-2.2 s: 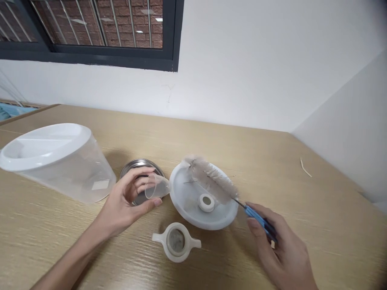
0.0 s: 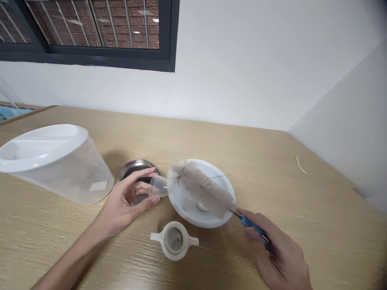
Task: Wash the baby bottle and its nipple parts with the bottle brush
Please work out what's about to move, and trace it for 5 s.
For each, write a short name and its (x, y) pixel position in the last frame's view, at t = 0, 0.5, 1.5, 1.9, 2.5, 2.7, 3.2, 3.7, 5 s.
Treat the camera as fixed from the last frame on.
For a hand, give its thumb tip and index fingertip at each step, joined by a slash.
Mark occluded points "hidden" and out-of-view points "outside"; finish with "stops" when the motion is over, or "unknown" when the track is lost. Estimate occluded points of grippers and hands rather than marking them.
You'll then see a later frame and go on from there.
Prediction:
blue-handled bottle brush: (225, 205) (224, 203) (226, 204) (214, 213) (227, 204) (227, 204) (217, 215) (217, 205) (221, 201)
left hand: (157, 197)/(157, 171) (158, 201)/(158, 176) (153, 189)/(154, 175) (160, 202)/(156, 171) (157, 200)/(157, 174) (153, 194)/(155, 172) (159, 201)/(157, 172) stops

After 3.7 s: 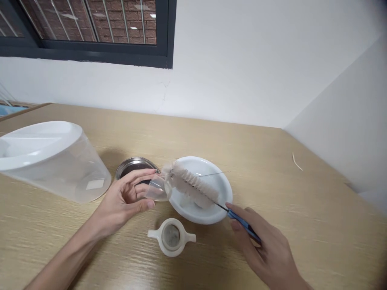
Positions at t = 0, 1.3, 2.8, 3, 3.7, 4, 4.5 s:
blue-handled bottle brush: (214, 201) (218, 198) (225, 197) (216, 209) (226, 199) (214, 207) (218, 198)
right hand: (236, 223)/(227, 208) (240, 221)/(231, 206) (245, 222)/(237, 206) (241, 229)/(231, 214) (248, 223)/(239, 208) (239, 226)/(229, 212) (239, 221)/(230, 206)

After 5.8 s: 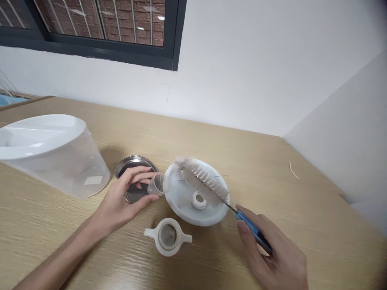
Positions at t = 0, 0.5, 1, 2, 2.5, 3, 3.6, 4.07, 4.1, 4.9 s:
clear plastic bottle cap: (158, 184) (154, 185) (155, 192) (157, 186) (156, 185) (157, 187) (160, 185) (153, 187) stops
blue-handled bottle brush: (224, 201) (223, 202) (210, 213) (222, 201) (216, 208) (221, 205) (213, 208) stops
left hand: (156, 195)/(150, 170) (155, 198)/(154, 173) (154, 199)/(158, 172) (154, 197)/(156, 171) (154, 199)/(155, 174) (155, 198)/(157, 174) (158, 196)/(156, 169) (153, 196)/(157, 170) (154, 197)/(157, 170) (158, 201)/(153, 171)
right hand: (241, 223)/(237, 211) (243, 225)/(236, 211) (232, 233)/(223, 217) (241, 224)/(233, 210) (238, 230)/(229, 214) (241, 229)/(232, 213) (236, 229)/(227, 213) (234, 230)/(226, 213) stops

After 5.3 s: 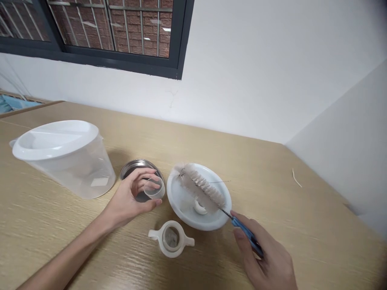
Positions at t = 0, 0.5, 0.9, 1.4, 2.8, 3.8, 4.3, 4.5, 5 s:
clear plastic bottle cap: (154, 188) (157, 188) (158, 189) (159, 191) (157, 192) (154, 189) (155, 189) (158, 190) (161, 192)
left hand: (162, 199)/(155, 174) (162, 201)/(157, 175) (163, 202)/(159, 176) (164, 205)/(160, 178) (164, 206)/(159, 179) (160, 198)/(160, 176) (162, 199)/(160, 179) stops

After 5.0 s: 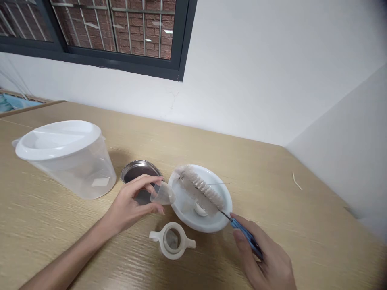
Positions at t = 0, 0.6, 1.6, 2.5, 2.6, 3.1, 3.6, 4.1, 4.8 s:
clear plastic bottle cap: (163, 193) (162, 195) (162, 189) (164, 192) (163, 191) (160, 182) (160, 189) (154, 187) (160, 186)
blue-handled bottle brush: (220, 209) (220, 210) (221, 211) (218, 210) (221, 209) (226, 208) (220, 220) (220, 214) (223, 204)
left hand: (164, 206)/(163, 180) (165, 208)/(164, 181) (163, 202)/(162, 175) (164, 204)/(160, 174) (165, 203)/(161, 177) (160, 194)/(156, 173) (164, 197)/(156, 170) stops
right hand: (237, 232)/(230, 217) (238, 233)/(231, 218) (242, 237)/(234, 220) (236, 233)/(229, 217) (239, 233)/(232, 217) (242, 232)/(236, 216) (240, 242)/(233, 225) (240, 237)/(231, 221) (236, 227)/(231, 215)

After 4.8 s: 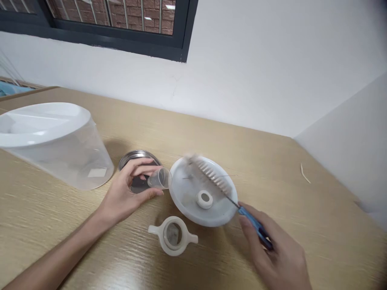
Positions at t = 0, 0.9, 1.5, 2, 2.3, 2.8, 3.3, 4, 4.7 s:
blue-handled bottle brush: (229, 198) (231, 204) (220, 211) (218, 205) (236, 207) (221, 211) (219, 209) (224, 205) (223, 204)
left hand: (162, 190)/(152, 162) (161, 195)/(159, 168) (160, 195)/(156, 170) (151, 174)/(161, 178) (161, 189)/(160, 169) (162, 195)/(160, 162) (163, 193)/(155, 163) (162, 194)/(153, 164) (162, 193)/(152, 162)
right hand: (242, 223)/(236, 209) (250, 231)/(241, 215) (243, 233)/(235, 216) (241, 230)/(233, 214) (250, 230)/(242, 215) (241, 232)/(232, 217) (242, 233)/(233, 216) (243, 231)/(235, 215) (243, 229)/(236, 213)

